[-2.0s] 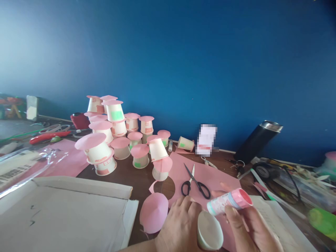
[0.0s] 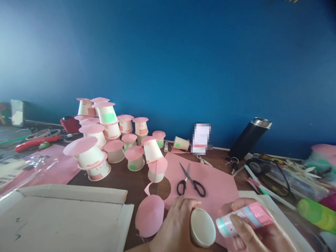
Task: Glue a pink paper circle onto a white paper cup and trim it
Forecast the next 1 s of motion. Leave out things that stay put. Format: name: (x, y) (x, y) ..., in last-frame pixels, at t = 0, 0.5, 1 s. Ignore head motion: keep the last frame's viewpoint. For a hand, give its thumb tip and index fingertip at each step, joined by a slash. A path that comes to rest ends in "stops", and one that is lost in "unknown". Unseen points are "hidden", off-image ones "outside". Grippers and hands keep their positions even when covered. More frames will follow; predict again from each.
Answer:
left hand: outside/(200, 207) outside/(200, 216) outside/(198, 216)

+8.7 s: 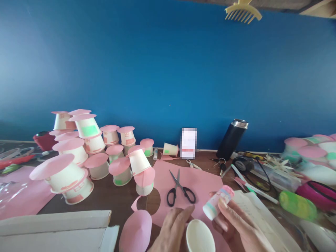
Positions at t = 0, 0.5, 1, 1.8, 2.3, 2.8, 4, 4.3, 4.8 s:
pink and blue glue stick: (218, 202) (219, 203) (218, 204) (212, 194) (219, 200) (222, 205) (210, 199) (216, 196) (216, 208)
right hand: (220, 198)/(214, 203) (217, 202)/(215, 211) (213, 207)/(209, 199) (207, 198)/(205, 197) (212, 203)/(208, 195) (215, 208)/(213, 202) (206, 200)/(203, 188) (211, 197)/(208, 196) (214, 207)/(208, 204)

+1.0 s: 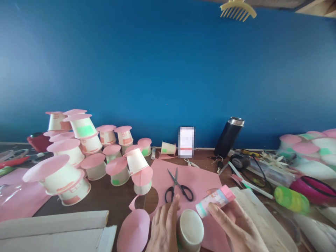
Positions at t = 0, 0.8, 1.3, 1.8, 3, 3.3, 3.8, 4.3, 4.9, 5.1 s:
pink and blue glue stick: (215, 201) (209, 192) (215, 197) (219, 202) (207, 196) (213, 193) (213, 205) (215, 204) (211, 202) (214, 204)
left hand: (174, 227)/(176, 198) (185, 248)/(186, 215) (184, 248)/(185, 216) (190, 246)/(183, 216) (179, 243)/(178, 197) (187, 246)/(177, 196) (176, 231)/(177, 196) (185, 238)/(186, 215) (193, 245)/(186, 217) (191, 243)/(185, 212)
right hand: (209, 204)/(206, 196) (204, 195)/(202, 194) (209, 200)/(205, 192) (212, 204)/(210, 199) (203, 197)/(200, 186) (208, 194)/(205, 194) (210, 203)/(205, 201) (209, 203)/(206, 199) (204, 202)/(205, 201) (209, 204)/(206, 198)

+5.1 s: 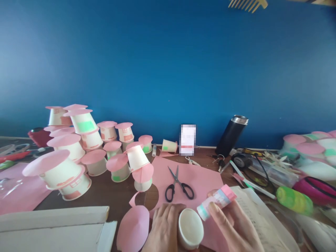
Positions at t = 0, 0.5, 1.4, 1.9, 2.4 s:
left hand: (190, 241)/(185, 210) (183, 237)/(185, 206) (186, 234)/(181, 205) (190, 236)/(179, 202) (187, 246)/(183, 213)
right hand: (210, 203)/(207, 196) (208, 203)/(206, 194) (208, 209)/(203, 201) (207, 195)/(206, 196) (204, 220)/(203, 209)

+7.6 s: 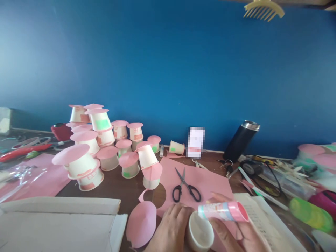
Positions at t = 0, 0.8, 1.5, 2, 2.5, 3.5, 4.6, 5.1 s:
pink and blue glue stick: (223, 211) (209, 196) (212, 197) (226, 203) (221, 210) (226, 218) (220, 205) (220, 210)
white paper cup: (200, 232) (201, 234) (201, 234) (197, 231) (195, 232) (194, 231) (195, 236) (196, 236)
left hand: (204, 251)/(196, 214) outside/(197, 217) outside/(198, 219) outside/(196, 217) outside/(192, 220) outside/(193, 220) (199, 251)/(194, 213) outside/(191, 225)
right hand: (211, 216)/(211, 198) (205, 203)/(205, 203) (207, 203)/(211, 209) (221, 203)/(220, 201) (213, 207)/(215, 206) (210, 212)/(216, 221) (220, 198)/(219, 200) (217, 205)/(215, 208)

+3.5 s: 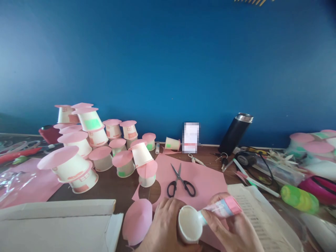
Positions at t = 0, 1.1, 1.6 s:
pink and blue glue stick: (219, 210) (214, 198) (214, 203)
left hand: (191, 249)/(188, 214) (195, 243)/(190, 207) outside/(187, 219)
right hand: (203, 206)/(210, 214) (214, 191)/(213, 193) (211, 198)/(209, 201)

